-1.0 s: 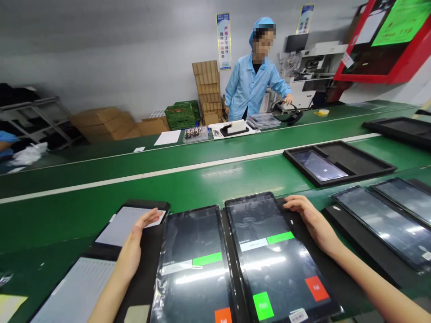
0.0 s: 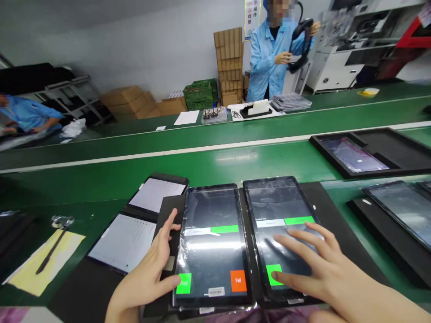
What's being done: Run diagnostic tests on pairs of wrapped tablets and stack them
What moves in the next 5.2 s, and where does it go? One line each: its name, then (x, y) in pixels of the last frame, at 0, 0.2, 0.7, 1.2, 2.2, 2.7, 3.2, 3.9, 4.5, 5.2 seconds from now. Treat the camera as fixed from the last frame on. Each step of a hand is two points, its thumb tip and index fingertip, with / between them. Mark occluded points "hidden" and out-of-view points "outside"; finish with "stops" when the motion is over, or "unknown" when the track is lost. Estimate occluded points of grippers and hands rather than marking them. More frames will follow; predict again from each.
black foam tray with two wrapped tablets: (248, 240) (248, 240) (248, 240) (248, 240) (251, 238) (357, 223) outside outside stops
left hand: (182, 267)/(172, 221) (179, 260)/(171, 214) (241, 200)/(237, 186) (239, 205)/(238, 192) unknown
right hand: outside/(283, 291) (312, 267)/(292, 227) (299, 191)/(297, 182) (299, 193)/(296, 184) (359, 252)/(347, 247) unknown

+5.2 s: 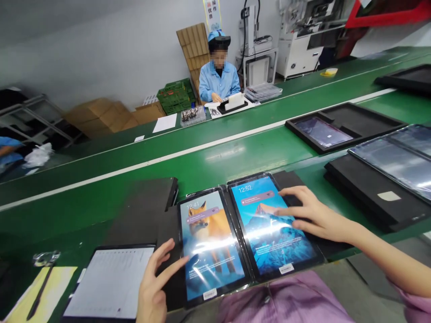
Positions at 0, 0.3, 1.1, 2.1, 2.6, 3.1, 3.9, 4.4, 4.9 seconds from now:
left hand: (157, 298)/(187, 260) (174, 255)/(182, 224) (159, 250)/(146, 238) (187, 254)/(163, 231) (177, 250)/(154, 233) unknown
right hand: (291, 222)/(278, 215) (282, 184)/(275, 173) (296, 176)/(293, 175) (318, 214)/(288, 213) (290, 229)/(269, 230) (309, 212)/(279, 211) (301, 215)/(271, 192) (316, 205)/(279, 178) (276, 178)/(257, 183)

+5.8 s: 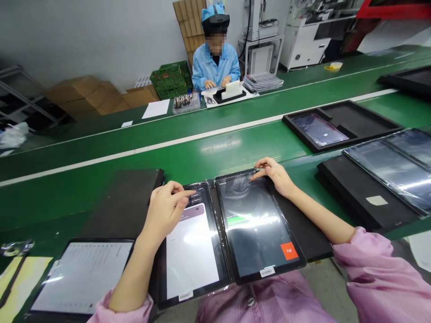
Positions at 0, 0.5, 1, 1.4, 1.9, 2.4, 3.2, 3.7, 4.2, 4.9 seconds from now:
black foam tray with two wrapped tablets: (222, 230) (222, 230) (217, 230) (217, 225) (227, 220) (221, 224) (221, 232) stops
left hand: (188, 194)/(194, 196) (197, 175)/(197, 186) (199, 185)/(197, 188) (205, 185)/(199, 189) unknown
right hand: (266, 167)/(250, 178) (271, 163)/(256, 175) (267, 160)/(248, 161) (242, 166)/(253, 174) (249, 173)/(254, 165) (249, 175)/(252, 167) (263, 176)/(262, 171) (267, 190)/(273, 192) (269, 191)/(272, 188) (273, 187)/(273, 184)

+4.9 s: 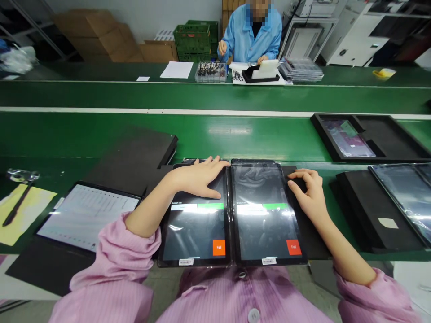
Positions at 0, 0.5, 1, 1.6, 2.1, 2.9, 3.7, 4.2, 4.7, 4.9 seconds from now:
left hand: (219, 197)/(228, 165) (212, 193)/(226, 185) (218, 183)/(227, 187) (218, 181)/(226, 180) (211, 179)/(228, 179) (212, 180)/(228, 178) (196, 152)/(185, 167) (164, 231)/(162, 204) (166, 231)/(166, 203) (165, 236)/(165, 206)
right hand: (290, 181)/(289, 179) (286, 184)/(288, 190) (286, 184)/(288, 189) (286, 184)/(286, 184) (286, 183)/(286, 183) (286, 183)/(286, 183) (292, 179)/(292, 186) (280, 239)/(273, 232) (259, 283)/(252, 247) (258, 283)/(251, 252)

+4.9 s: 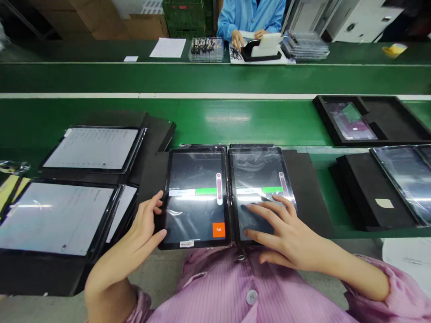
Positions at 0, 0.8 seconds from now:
left hand: (162, 222)/(161, 193) (210, 171)/(217, 155)
right hand: (256, 261)/(249, 234) (289, 176)/(282, 163)

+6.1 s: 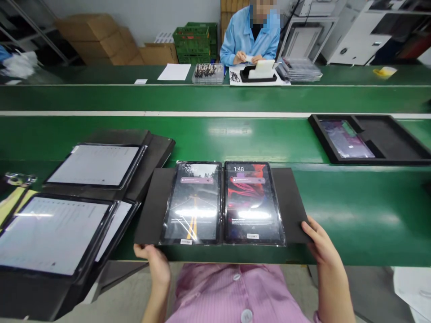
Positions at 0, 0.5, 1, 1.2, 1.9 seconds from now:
right hand: (300, 222)/(291, 214) (287, 220)/(278, 211) (303, 197)/(302, 199) (299, 196)/(300, 200) (297, 202)/(282, 200)

